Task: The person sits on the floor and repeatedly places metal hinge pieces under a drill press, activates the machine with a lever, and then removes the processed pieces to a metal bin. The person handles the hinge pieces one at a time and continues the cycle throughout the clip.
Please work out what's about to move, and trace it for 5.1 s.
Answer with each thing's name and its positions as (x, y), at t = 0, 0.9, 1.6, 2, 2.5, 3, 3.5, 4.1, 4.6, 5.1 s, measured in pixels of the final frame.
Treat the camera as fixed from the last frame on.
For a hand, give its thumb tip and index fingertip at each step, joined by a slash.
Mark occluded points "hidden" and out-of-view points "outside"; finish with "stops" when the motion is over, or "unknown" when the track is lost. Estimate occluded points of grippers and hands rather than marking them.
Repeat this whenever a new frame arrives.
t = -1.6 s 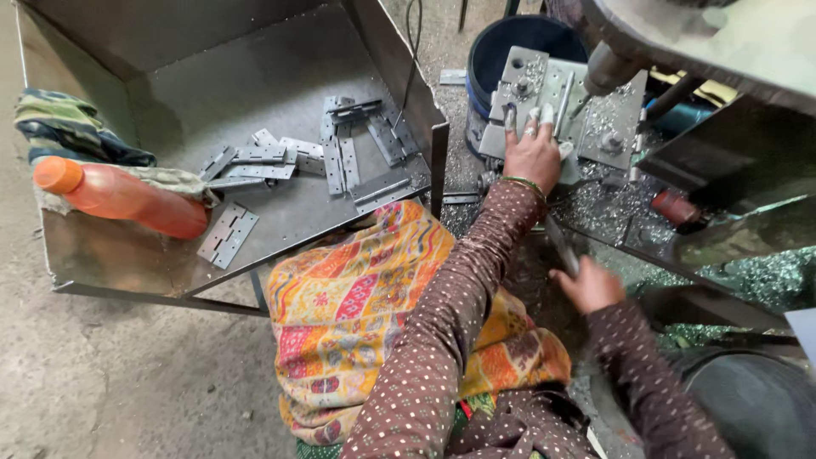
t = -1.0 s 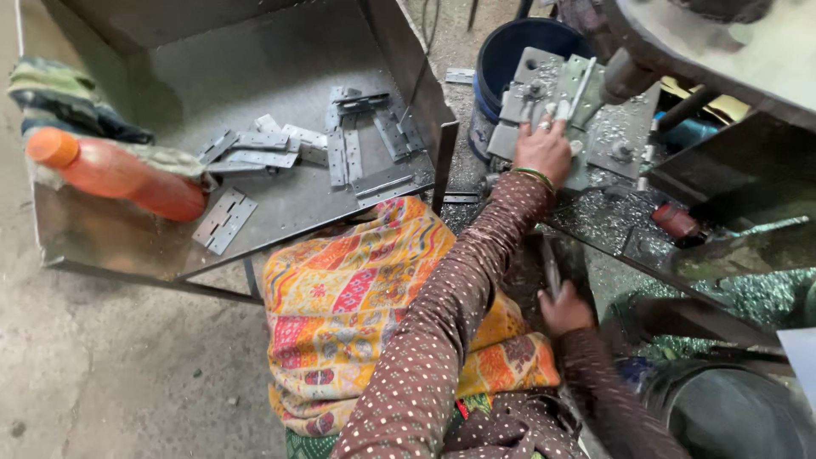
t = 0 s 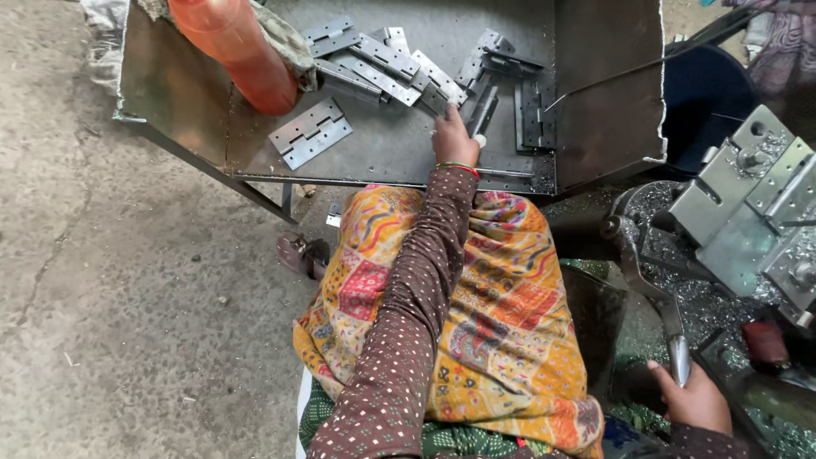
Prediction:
metal drill press lever: (677, 347) (625, 315) (611, 311) (608, 312) (605, 312) (604, 311) (604, 312) (616, 308) stops
steel hinge: (482, 112) (683, 236) (731, 218) (736, 221) (729, 212) (727, 204) (744, 188) (738, 183) (730, 276) (665, 199)
left hand: (483, 136)/(461, 105) (647, 220)/(637, 192) (669, 254)/(667, 238) (673, 256)/(668, 242) (673, 241)/(671, 228) (671, 238)/(673, 223) (680, 223)/(680, 211) (682, 228)/(673, 224) (709, 284)/(709, 271) (672, 253)/(651, 202)
right hand: (651, 365)/(668, 379) (605, 327)/(624, 336) (589, 330)/(612, 338) (584, 330)/(611, 337) (583, 329)/(606, 338) (580, 329)/(601, 340) (579, 329)/(601, 339) (599, 329)/(617, 339) (595, 326)/(612, 333) (593, 326)/(612, 337)

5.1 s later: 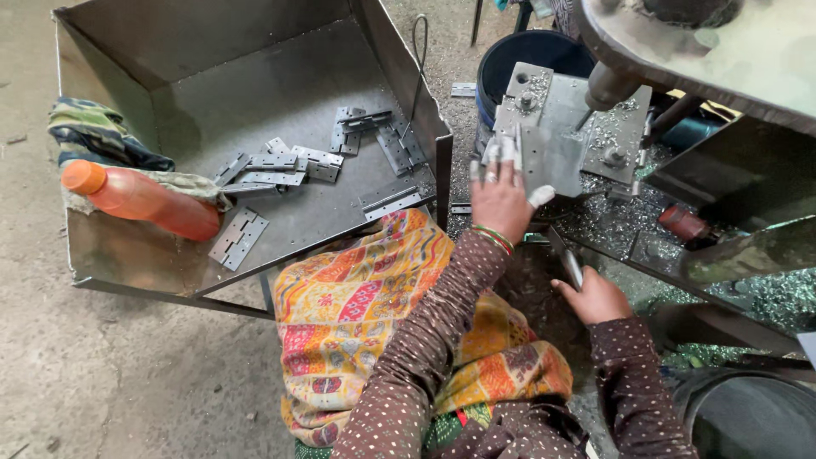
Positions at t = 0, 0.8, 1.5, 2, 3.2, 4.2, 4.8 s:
metal drill press lever: (566, 259) (568, 261) (568, 270) (572, 262) (620, 267) (619, 271) (611, 264)
steel hinge: (516, 153) (559, 144) (569, 115) (574, 102) (568, 96) stops
steel hinge: (390, 200) (390, 200) (390, 200) (390, 200) (387, 193) (369, 189) (394, 209)
left hand: (548, 190)/(512, 160) (552, 178)/(551, 161) (561, 154)/(560, 145) (561, 155)/(559, 160) (366, 196)/(359, 188) (371, 195)/(361, 186) (378, 204)/(372, 192)
right hand: (556, 283)/(583, 285) (559, 289)/(588, 287) (555, 292)/(581, 295) (556, 290)/(588, 290) (603, 290)/(634, 299) (605, 293)/(632, 297) (595, 287)/(623, 289)

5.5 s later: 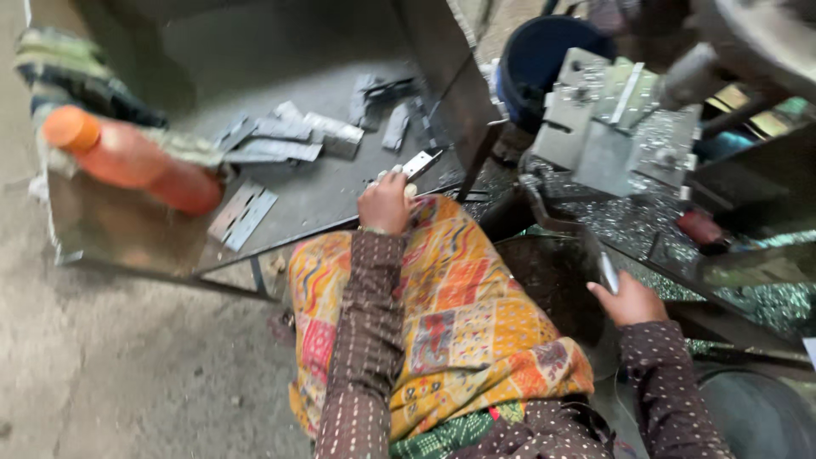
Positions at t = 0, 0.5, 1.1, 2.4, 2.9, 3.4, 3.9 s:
metal drill press lever: (604, 268) (582, 259) (586, 256) (574, 269) (567, 270) (572, 263) (578, 262)
steel hinge: (418, 166) (584, 152) (600, 148) (602, 121) (603, 126) (612, 110) (615, 94)
left hand: (412, 189)/(406, 179) (579, 193)/(576, 151) (578, 179)/(578, 162) (590, 155)/(581, 146) (582, 164)/(576, 158) (588, 154)/(585, 153) (589, 135)/(585, 137)
right hand: (591, 285)/(615, 285) (571, 281)/(596, 282) (573, 278)/(599, 282) (556, 289)/(578, 281) (552, 280)/(576, 274) (563, 286)/(582, 287) (563, 283)/(584, 284)

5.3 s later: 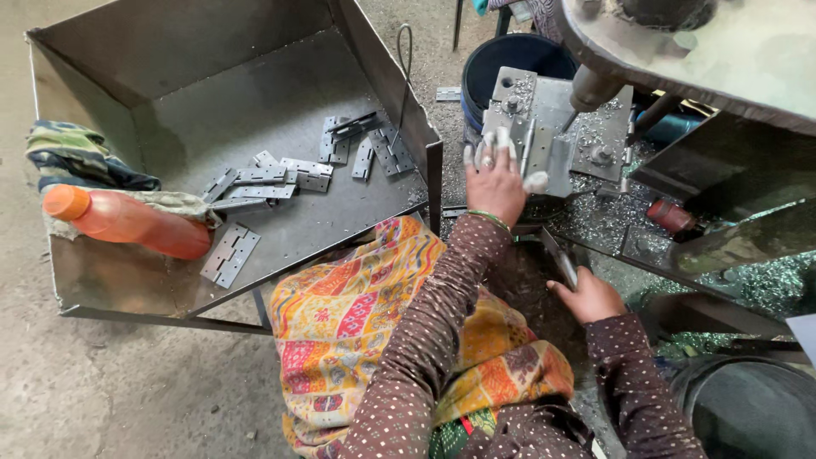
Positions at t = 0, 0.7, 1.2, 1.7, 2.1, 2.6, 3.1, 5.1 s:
metal drill press lever: (561, 260) (552, 277) (568, 261) (557, 274) (561, 265) (569, 257) (571, 257) hidden
steel hinge: (529, 153) (543, 141) (544, 144) (546, 134) (548, 135) (556, 124) (558, 116) hidden
steel hinge: (219, 185) (219, 185) (219, 185) (219, 185) (219, 185) (219, 185) (219, 185) (235, 206)
steel hinge: (260, 175) (260, 175) (260, 175) (260, 175) (260, 175) (260, 175) (260, 175) (323, 185)
steel hinge: (238, 204) (238, 204) (238, 204) (238, 204) (238, 204) (238, 204) (238, 204) (295, 220)
left hand: (530, 181)/(508, 151) (540, 180)/(531, 170) (534, 178)/(533, 166) (536, 165)/(536, 151) (538, 162)/(538, 153) (544, 162)/(544, 156) (541, 161)/(545, 155) (289, 185)/(286, 182)
right hand: (553, 284)/(579, 285) (540, 293)/(565, 285) (556, 287)/(586, 283) (544, 296)/(565, 295) (549, 289)/(573, 289) (557, 286)/(587, 284) (559, 282)/(591, 280) unknown

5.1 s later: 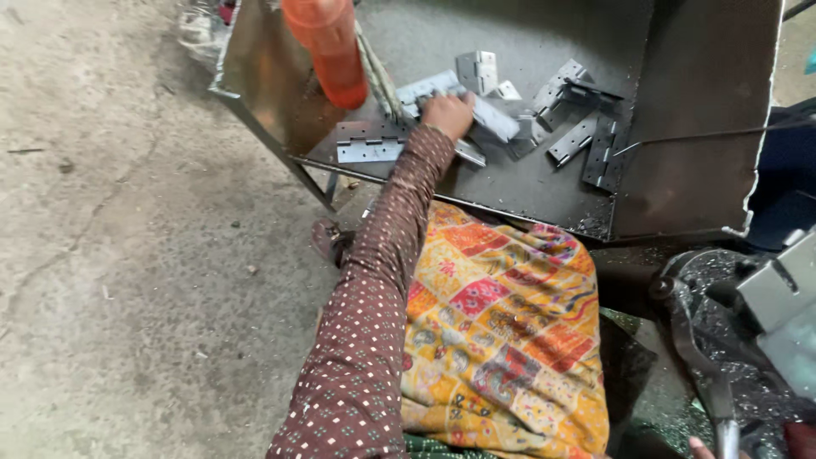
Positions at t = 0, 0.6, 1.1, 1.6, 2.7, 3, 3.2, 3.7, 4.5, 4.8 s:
metal drill press lever: hidden (728, 414) (741, 441) (719, 435) (652, 376) (638, 373) (615, 375) (626, 377) (652, 374) (616, 373)
steel hinge: (425, 91) (454, 117) (466, 118) (526, 156) (813, 337) outside outside outside outside outside
steel hinge: (492, 119) (520, 140) stops
left hand: (469, 97)/(468, 90) (450, 113)/(452, 90) (462, 117)/(453, 72) (513, 146)/(516, 119) (710, 325)/(720, 310) (711, 332)/(721, 316) (711, 327)/(717, 316) (738, 307)/(743, 289) (734, 306)/(731, 295) (746, 304)/(740, 293)

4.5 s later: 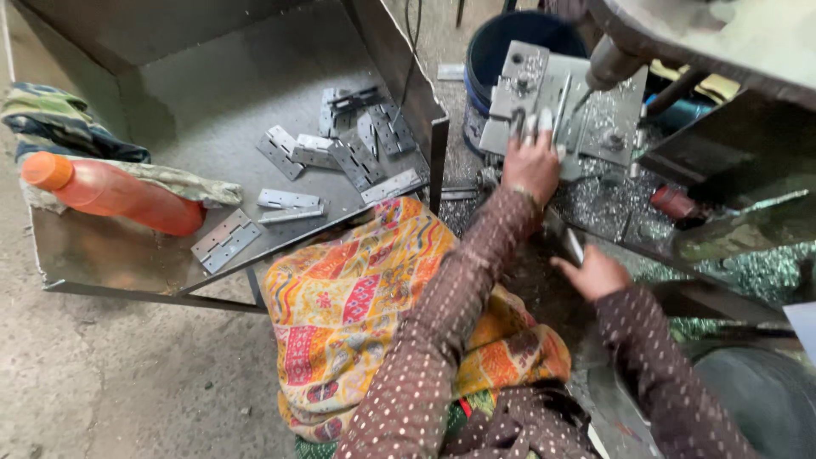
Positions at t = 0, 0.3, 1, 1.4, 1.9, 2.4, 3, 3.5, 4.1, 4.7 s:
metal drill press lever: (567, 240) (550, 260) (562, 246) (565, 243) (561, 238) (563, 242) (564, 245) (569, 245) (562, 248) (556, 257)
steel hinge: (561, 110) (566, 99) (567, 86) (556, 172) (542, 128) (558, 133) (557, 130) (560, 114) (568, 96) (574, 77)
left hand: (548, 153)/(544, 147) (552, 145)/(548, 142) (550, 131)/(550, 135) (543, 197)/(546, 180) (546, 150)/(545, 126) (548, 171)/(541, 155) (550, 164)/(543, 153) (555, 148)/(548, 135) (557, 143)/(552, 136) (559, 137)/(555, 144)
right hand: (552, 267)/(581, 262) (535, 280)/(562, 274) (549, 270)/(576, 268) (552, 264)/(581, 260) (552, 264)/(580, 264) (554, 267)/(579, 265) (548, 269)/(578, 265) (551, 267)/(579, 265) (548, 271)/(574, 272) (546, 273)/(570, 267)

